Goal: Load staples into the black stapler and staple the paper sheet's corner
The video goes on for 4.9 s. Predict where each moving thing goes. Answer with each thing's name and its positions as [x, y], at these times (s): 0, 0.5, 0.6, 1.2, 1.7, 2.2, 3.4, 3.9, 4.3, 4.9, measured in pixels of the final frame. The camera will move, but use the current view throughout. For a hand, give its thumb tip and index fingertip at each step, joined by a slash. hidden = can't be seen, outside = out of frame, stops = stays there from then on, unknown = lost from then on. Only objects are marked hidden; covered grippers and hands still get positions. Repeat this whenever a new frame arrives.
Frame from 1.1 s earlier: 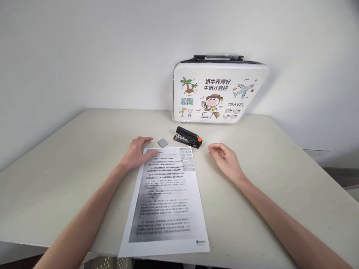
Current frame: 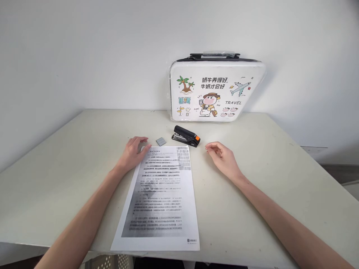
black stapler with orange button: [186, 137] [186, 137] [186, 137] [211, 148] [221, 165] [220, 164] [223, 165] stops
small gray block of staples: [161, 141] [161, 141] [161, 141] [161, 141] [161, 141] [161, 141] [161, 141] [164, 139] [171, 140] [174, 141]
left hand: [150, 145]/[149, 141] [157, 156]/[152, 142] [157, 157]/[151, 142] [153, 156]/[149, 141] [170, 151]/[171, 145] [206, 170]/[207, 163] [163, 142]/[161, 136] [168, 141]/[165, 138] [172, 142]/[166, 134] [170, 139]/[164, 136]
right hand: [209, 150]/[206, 149] [195, 147]/[199, 135] [189, 143]/[193, 135] [217, 153]/[216, 150] [240, 157]/[228, 161] [241, 156]/[228, 159] [232, 172]/[231, 167] stops

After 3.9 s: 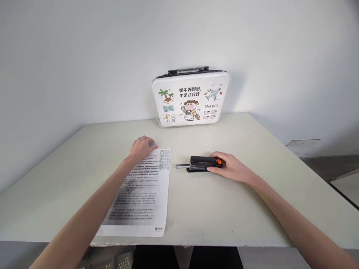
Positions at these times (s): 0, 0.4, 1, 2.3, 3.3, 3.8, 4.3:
single strip of staples: hidden hidden [149, 145] [182, 165] [190, 175] hidden hidden
left hand: [157, 146]/[155, 144] [160, 147]/[156, 141] [157, 144]/[153, 142] [178, 164]/[183, 165] [189, 179]/[189, 175] [197, 175]/[192, 167] [150, 251]/[160, 196]

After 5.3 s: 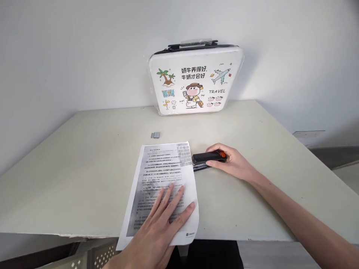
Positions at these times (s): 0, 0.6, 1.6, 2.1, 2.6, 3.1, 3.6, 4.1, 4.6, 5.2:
black stapler with orange button: [209, 160] [208, 160] [193, 164] [194, 165] [195, 166] [203, 161] [206, 160] [207, 159] [202, 163] [208, 159]
left hand: [162, 237]/[193, 207] [187, 184]/[189, 158] [196, 176]/[193, 150] [196, 177]/[192, 150] [196, 176]/[191, 151] [195, 175]/[191, 149] [196, 176]/[191, 149] [194, 175]/[191, 149] [195, 176]/[191, 147] [193, 177]/[190, 150]
right hand: [207, 162]/[208, 157] [209, 156]/[208, 157] [180, 150]/[178, 154] [181, 152]/[178, 154] [180, 153]/[180, 153] [180, 154]/[179, 152] [180, 155]/[179, 150] [180, 153]/[179, 147] [181, 150]/[178, 148] [206, 161]/[210, 156]

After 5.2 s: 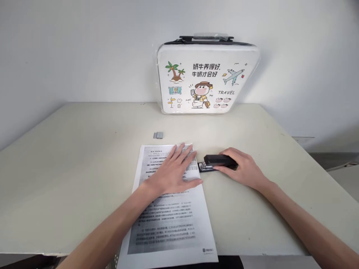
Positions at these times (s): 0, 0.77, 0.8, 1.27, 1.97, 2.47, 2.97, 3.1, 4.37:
printed paper sheet: [168, 200] [183, 201] [188, 200] [226, 161] [269, 154] [266, 156] stops
black stapler with orange button: [218, 163] [226, 148] [226, 148] [235, 144] [237, 140] [233, 142] [215, 159] [215, 159] [218, 160]
left hand: [203, 183]/[197, 152] [155, 229]/[165, 194] [159, 232]/[168, 196] [222, 182]/[218, 155] [245, 162]/[244, 163] [213, 162]/[215, 151] [189, 141]/[190, 144] [188, 141]/[188, 144] [186, 139]/[188, 145]
right hand: [216, 165]/[220, 160] [225, 150]/[228, 148] [226, 150]/[228, 148] [235, 146]/[237, 143] [238, 142]/[241, 140] [233, 144]/[236, 143] [216, 161]/[218, 158] [226, 151]/[220, 155] [219, 163]/[220, 158]

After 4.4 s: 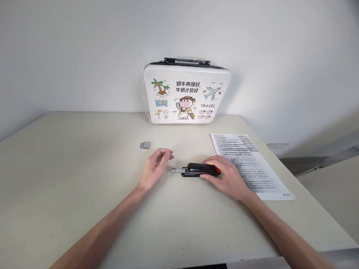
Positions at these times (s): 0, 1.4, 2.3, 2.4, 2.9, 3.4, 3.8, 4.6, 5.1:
black stapler with orange button: [201, 170] [204, 162] [202, 160] [186, 155] [155, 146] [145, 142] stops
single strip of staples: [181, 170] hidden hidden hidden [183, 165] [175, 163] [175, 164] hidden hidden
left hand: [171, 151]/[172, 156] [181, 161]/[180, 150] [190, 174]/[193, 171] [190, 183]/[196, 180] [158, 165]/[171, 166] [158, 158]/[168, 161] [161, 154]/[173, 157] [161, 152]/[163, 153] [163, 151]/[159, 151]
right hand: [202, 174]/[203, 169] [215, 168]/[206, 168] [199, 164]/[205, 161] [184, 160]/[191, 157] [145, 142]/[150, 137] [142, 136]/[150, 137] [173, 166]/[166, 160] [237, 167]/[235, 162] [285, 166]/[285, 166]

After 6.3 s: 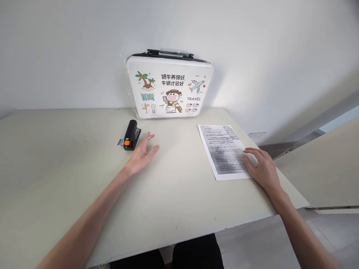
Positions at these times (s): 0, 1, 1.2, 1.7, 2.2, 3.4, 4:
printed paper sheet: [225, 150] [186, 181] [165, 188] [141, 195] [139, 200] [100, 227] [114, 206]
small gray block of staples: [121, 142] [129, 145] hidden hidden hidden hidden hidden
left hand: [160, 148]/[156, 137] [140, 143]/[140, 142] [152, 155]/[149, 146] [163, 167]/[159, 150] [159, 170]/[156, 151] [95, 203]/[93, 176] [95, 178]/[92, 162]
right hand: [245, 157]/[243, 153] [204, 188]/[199, 176] [182, 196]/[177, 183] [156, 214]/[153, 195] [173, 178]/[167, 175] [177, 156]/[174, 159] [176, 156]/[172, 159]

